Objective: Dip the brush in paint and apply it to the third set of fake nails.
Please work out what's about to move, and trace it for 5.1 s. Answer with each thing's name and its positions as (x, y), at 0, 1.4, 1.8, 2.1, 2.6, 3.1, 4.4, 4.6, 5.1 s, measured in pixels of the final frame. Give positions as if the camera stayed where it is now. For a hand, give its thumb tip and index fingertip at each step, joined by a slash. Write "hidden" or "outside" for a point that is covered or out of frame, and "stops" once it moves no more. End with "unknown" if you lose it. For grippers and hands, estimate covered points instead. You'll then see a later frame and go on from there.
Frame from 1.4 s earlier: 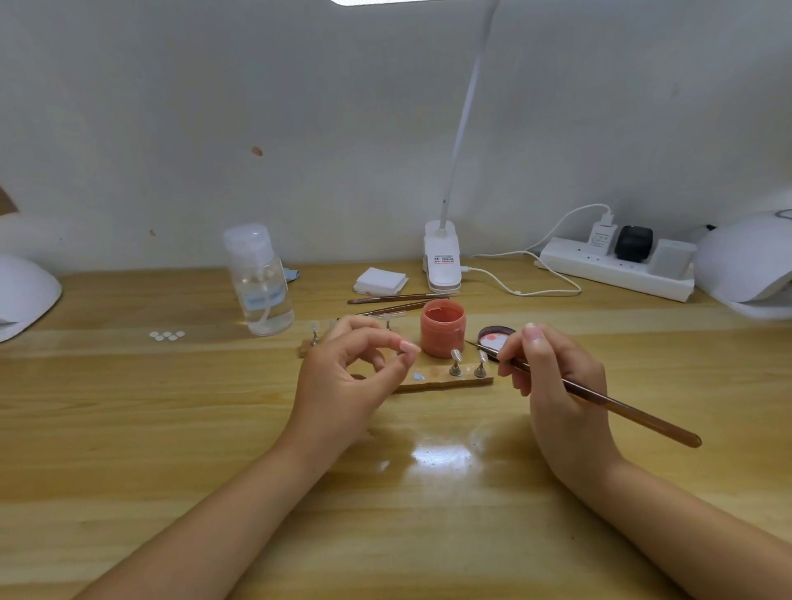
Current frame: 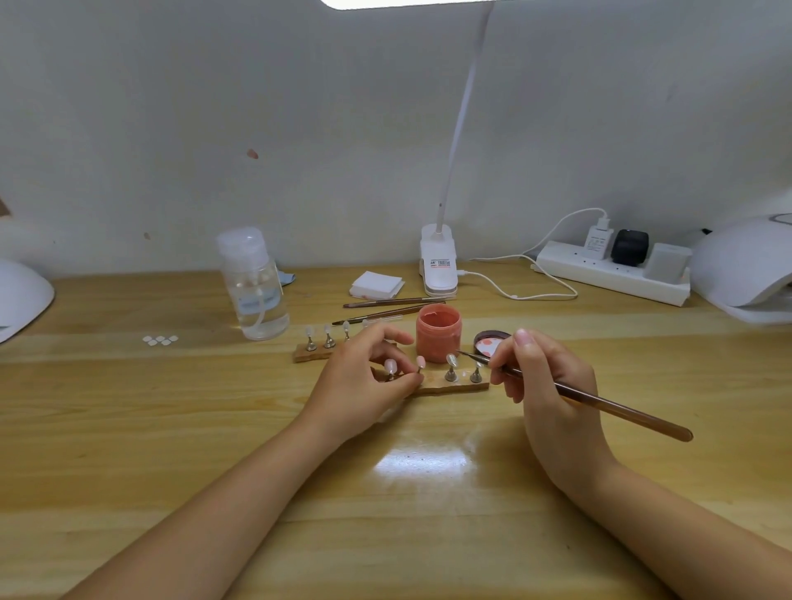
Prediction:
brown-handled nail brush: (575, 395) (583, 385) (584, 385) (592, 384) (580, 374) (511, 265) (511, 261) (519, 259) (556, 338)
fake nail on metal stand: (452, 367) (452, 367) (453, 366) (460, 366) (453, 405) (447, 400) (445, 396) stops
left hand: (426, 374)/(419, 342) (457, 371)/(458, 348) (461, 369)/(462, 344) (459, 360)/(469, 340) (454, 413)/(462, 411) (451, 404)/(464, 398) (451, 401)/(460, 395) (450, 401)/(460, 394) (445, 397)/(458, 394)
right hand: (516, 334)/(489, 375) (532, 325)/(504, 364) (530, 326)/(505, 364) (537, 325)/(508, 359) (509, 320)/(500, 342) (449, 255)/(479, 287) (477, 267)/(488, 283) (485, 263)/(495, 280) (492, 286)/(473, 321)

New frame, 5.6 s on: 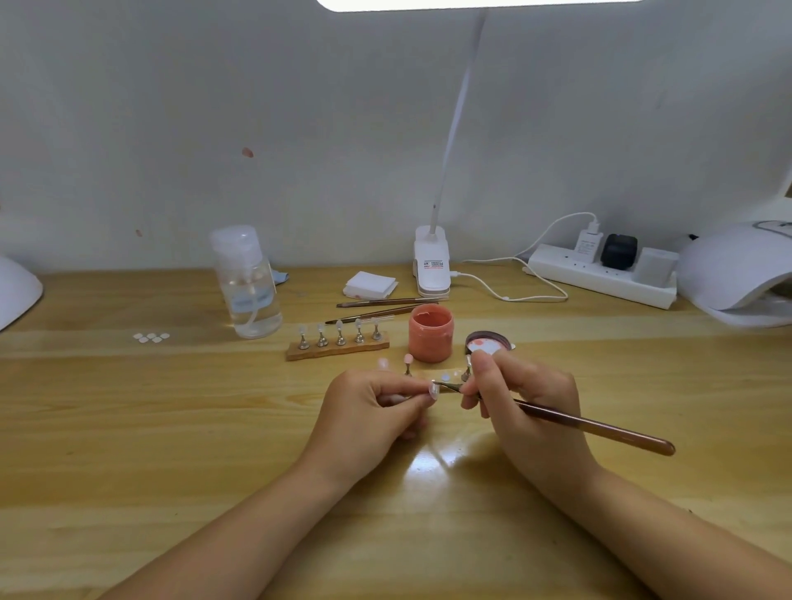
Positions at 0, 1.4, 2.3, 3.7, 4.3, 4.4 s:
brown-handled nail brush: (554, 416) (562, 428) (555, 417) (551, 407) (569, 397) (564, 402)
right hand: (476, 351)/(461, 395) (483, 360)/(464, 410) (488, 350)/(461, 393) (479, 347)/(467, 374) (503, 347)/(475, 402) (499, 345)/(470, 393)

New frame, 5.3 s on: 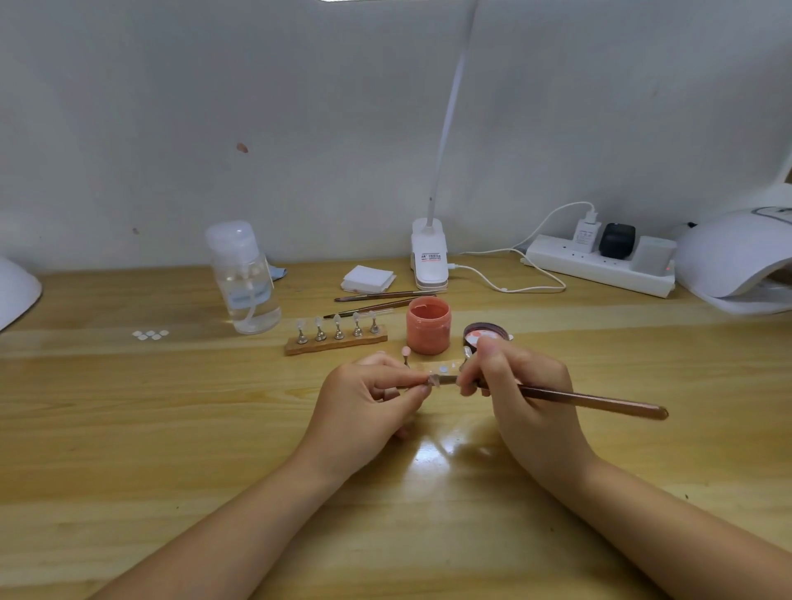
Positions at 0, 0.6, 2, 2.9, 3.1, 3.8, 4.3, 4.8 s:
brown-handled nail brush: (553, 396) (560, 395) (491, 245) (470, 250) (490, 247) (531, 243) (548, 405) (554, 406)
right hand: (484, 338)/(462, 388) (493, 337)/(469, 385) (431, 238)/(470, 266) (430, 245)/(451, 273) (449, 239)/(468, 271) (485, 225)/(497, 262) (460, 350)/(449, 381) (488, 340)/(454, 390)

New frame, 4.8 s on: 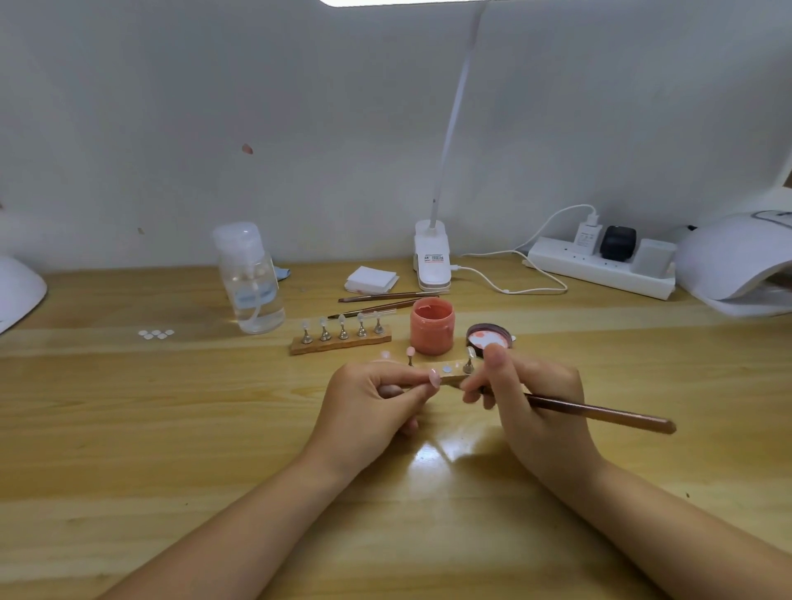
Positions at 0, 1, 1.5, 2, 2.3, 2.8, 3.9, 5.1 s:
brown-handled nail brush: (558, 405) (563, 416) (546, 408) (567, 399) (551, 419) (555, 409) (503, 395) (500, 371)
fake nail on metal stand: (433, 379) (435, 379) (435, 378) (432, 385) (430, 383) (430, 382) (436, 375) (446, 355)
left hand: (440, 381)/(449, 380) (437, 380)/(451, 379) (436, 380)/(449, 375) (438, 384)/(434, 389) (435, 383)/(430, 391) (434, 384)/(428, 393) (435, 383)/(455, 380) (383, 352)/(372, 319)
right hand: (494, 340)/(459, 389) (490, 345)/(468, 393) (485, 344)/(456, 377) (510, 338)/(475, 378) (480, 348)/(455, 394) (489, 354)/(461, 409) (426, 391)/(440, 349) (441, 358)/(453, 339)

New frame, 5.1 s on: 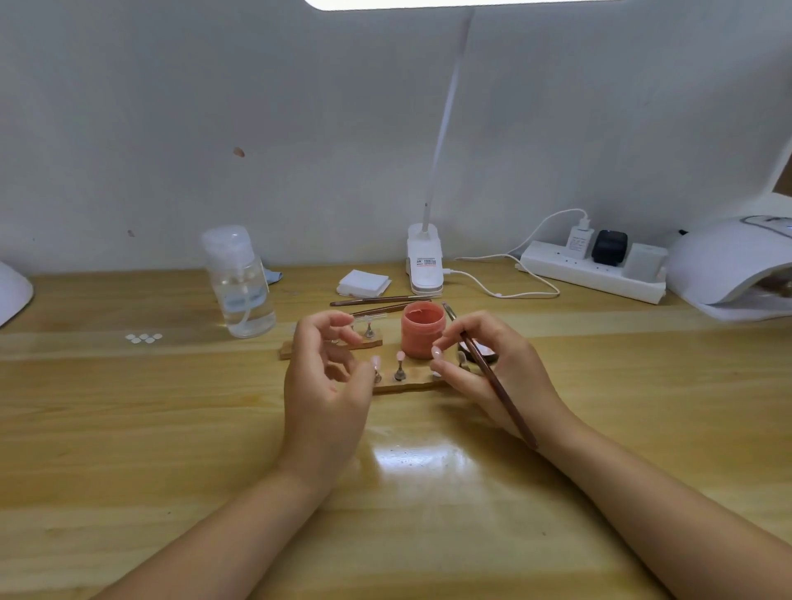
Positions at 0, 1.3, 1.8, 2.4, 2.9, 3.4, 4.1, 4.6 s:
brown-handled nail brush: (490, 376) (509, 377) (502, 387) (496, 408) (529, 381) (495, 257) (436, 271) (494, 256)
fake nail on metal stand: (463, 361) (464, 364) (463, 365) (439, 370) (424, 369) (414, 364) stops
left hand: (371, 357)/(359, 324) (382, 383)/(384, 328) (384, 378)/(379, 318) (447, 392)/(448, 368) (431, 383)/(440, 370) (424, 378)/(435, 372) stops
right hand: (431, 363)/(443, 344) (458, 369)/(465, 350) (451, 372)/(464, 350) (427, 380)/(446, 350) (454, 324)/(460, 328) (449, 227)/(458, 272) (403, 267)/(428, 298) (467, 251)/(462, 273)

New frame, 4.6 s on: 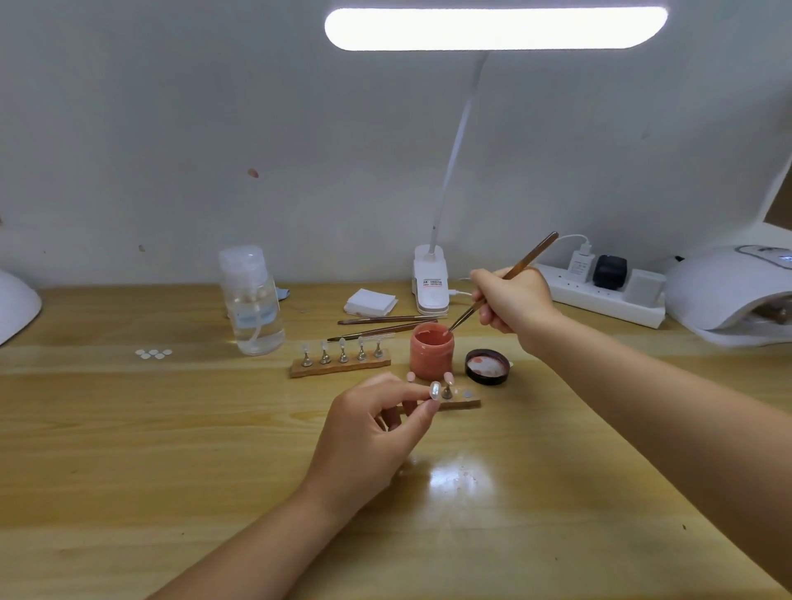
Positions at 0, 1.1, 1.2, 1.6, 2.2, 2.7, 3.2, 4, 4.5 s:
brown-handled nail brush: (502, 281) (570, 425) (565, 434) (546, 436) (564, 439) (567, 441) (556, 445) (552, 444) (542, 444)
right hand: (476, 275)/(472, 297) (499, 357)/(476, 398) (509, 367)/(474, 407) (501, 372)/(463, 412) (513, 378)/(472, 438) (516, 377)/(475, 431) (506, 378)/(464, 421) (512, 376)/(466, 414) (501, 379)/(459, 417)

